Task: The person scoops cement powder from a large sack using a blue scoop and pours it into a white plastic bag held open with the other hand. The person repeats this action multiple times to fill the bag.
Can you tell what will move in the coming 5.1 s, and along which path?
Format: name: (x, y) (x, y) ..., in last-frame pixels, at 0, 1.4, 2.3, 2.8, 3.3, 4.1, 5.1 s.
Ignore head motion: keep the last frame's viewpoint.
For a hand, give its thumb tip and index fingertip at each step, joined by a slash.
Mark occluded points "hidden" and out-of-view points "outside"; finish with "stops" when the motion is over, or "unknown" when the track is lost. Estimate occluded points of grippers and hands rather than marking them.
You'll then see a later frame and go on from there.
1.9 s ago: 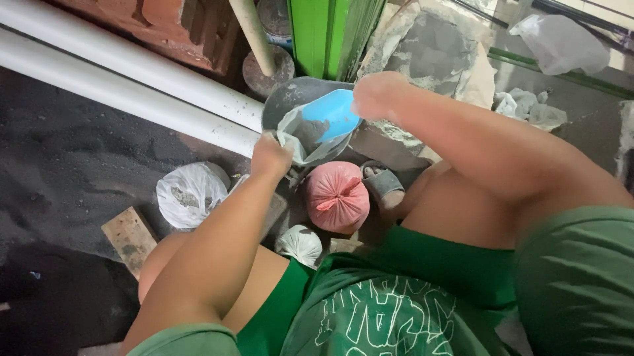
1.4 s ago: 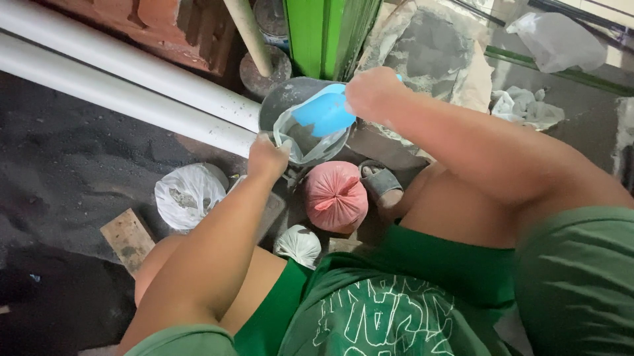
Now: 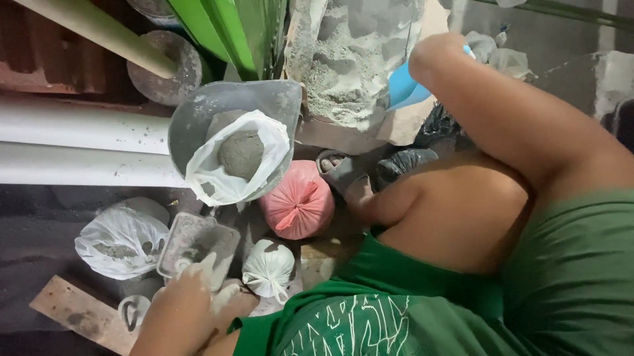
blue plastic scoop: (406, 87) (366, 80) (348, 84) (381, 73) (338, 82) (264, 129) (257, 132)
left hand: (237, 295)/(226, 264) (233, 285)/(217, 251) (241, 293)/(218, 258) (232, 259)/(211, 233) (192, 203)/(177, 191) (216, 173)/(202, 174) (228, 173)/(205, 158)
right hand: (433, 70)/(429, 68) (392, 72)/(406, 85) (369, 78)/(385, 86) (409, 67)/(420, 76) (385, 66)/(397, 71) (304, 113)/(311, 103) (281, 106)/(300, 109)

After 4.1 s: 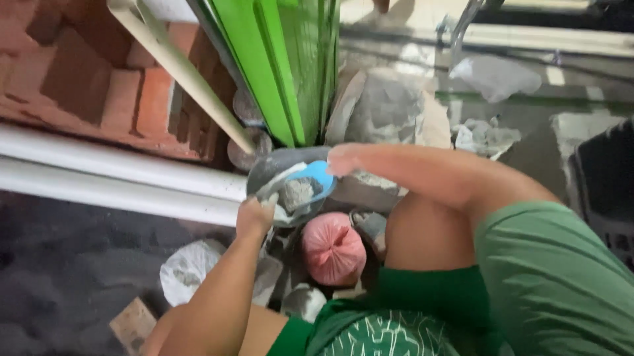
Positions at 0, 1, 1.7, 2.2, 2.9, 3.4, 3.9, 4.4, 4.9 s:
blue plastic scoop: (307, 184) (302, 182) (298, 184) (298, 182) (298, 179) stops
left hand: (272, 201)/(262, 204) (280, 203)/(265, 195) stops
right hand: (337, 172)/(342, 165) (319, 164)/(333, 166) (317, 164)/(326, 172) (315, 163)/(326, 170) (323, 157)/(332, 164) (323, 155)/(334, 162) (321, 153)/(333, 160) (322, 151)/(334, 160) (315, 153)/(328, 156)

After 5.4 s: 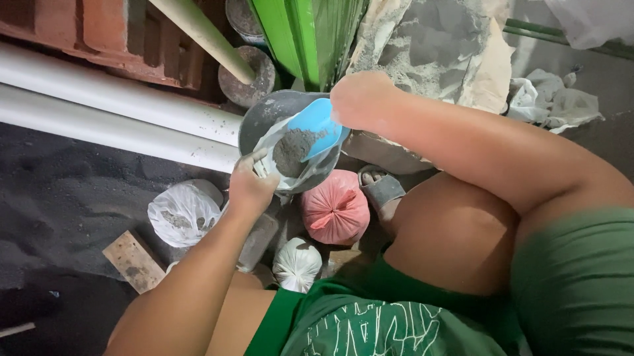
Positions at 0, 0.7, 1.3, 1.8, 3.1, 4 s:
blue plastic scoop: (308, 135) (310, 134) (292, 135) (310, 139) (331, 122) (453, 87)
left hand: (273, 179)/(267, 154) (273, 177)/(267, 151) (270, 175)/(264, 148) (273, 178)/(265, 150) (272, 180)/(276, 159) (280, 273)/(261, 242)
right hand: (340, 99)/(360, 113) (346, 118)/(349, 130) (330, 116)/(332, 128) (345, 110)/(338, 128) (367, 105)/(388, 94) (483, 104)/(476, 90)

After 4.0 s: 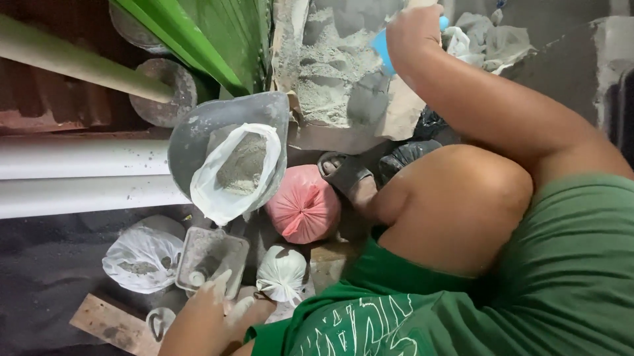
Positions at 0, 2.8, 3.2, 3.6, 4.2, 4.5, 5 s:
blue plastic scoop: (384, 51) hidden hidden (386, 46) (347, 80) (346, 79) (365, 54)
left hand: (254, 300)/(228, 271) (245, 298)/(237, 270) (247, 301)/(237, 270) (245, 299)/(236, 271) (247, 297)/(234, 272) (246, 294)/(235, 269) (251, 300)/(236, 294)

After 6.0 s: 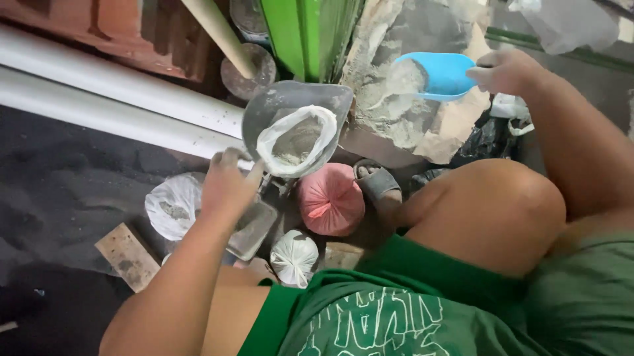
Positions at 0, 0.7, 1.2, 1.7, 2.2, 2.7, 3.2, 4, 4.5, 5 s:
blue plastic scoop: (434, 76) (321, 118) (314, 121) (313, 127) (316, 124) (315, 124) (316, 121) stops
left hand: (261, 164)/(251, 164) (283, 152)/(266, 140) (280, 158)/(266, 135) (296, 160)/(276, 130) (288, 157)/(274, 129) (283, 157)/(278, 138) (283, 160)/(278, 135) (283, 158)/(280, 129) (283, 160)/(280, 132) (281, 160)/(277, 140)
right hand: (473, 73)/(487, 85) (357, 101)/(376, 104) (344, 101)/(368, 104) (344, 109)/(366, 108) (347, 105)/(369, 106) (346, 105)/(369, 106) (347, 102)/(368, 104) (345, 104)/(366, 107) (345, 103)/(366, 106) (346, 101)/(370, 104)

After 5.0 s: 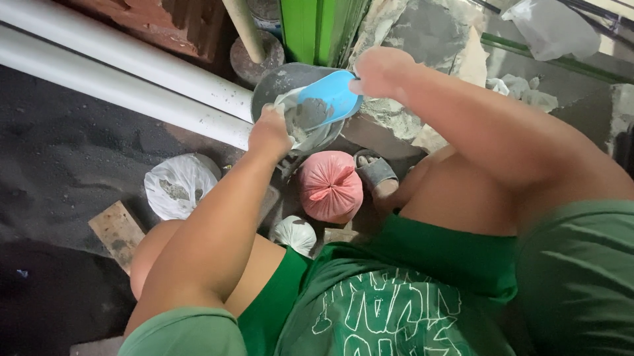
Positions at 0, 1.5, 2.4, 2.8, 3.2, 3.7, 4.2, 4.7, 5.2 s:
blue plastic scoop: (327, 98) (328, 95) (394, 65) (453, 70) (448, 82) (405, 93) (405, 90) (432, 82) (370, 77)
left hand: (289, 139)/(286, 119) (290, 138)/(286, 115) (287, 118)/(271, 98) (282, 125)/(264, 112) (267, 142)/(257, 137) (259, 151)/(246, 138) (259, 148)/(245, 136) (269, 141)/(250, 132) (283, 121)/(272, 115)
right hand: (356, 82)/(379, 86) (356, 81)/(373, 81) (434, 61)/(447, 70) (487, 61)/(496, 69) (484, 65)/(485, 75) (434, 91)/(434, 101) (432, 81)/(440, 92) (458, 72)/(465, 82) (410, 56)/(424, 58)

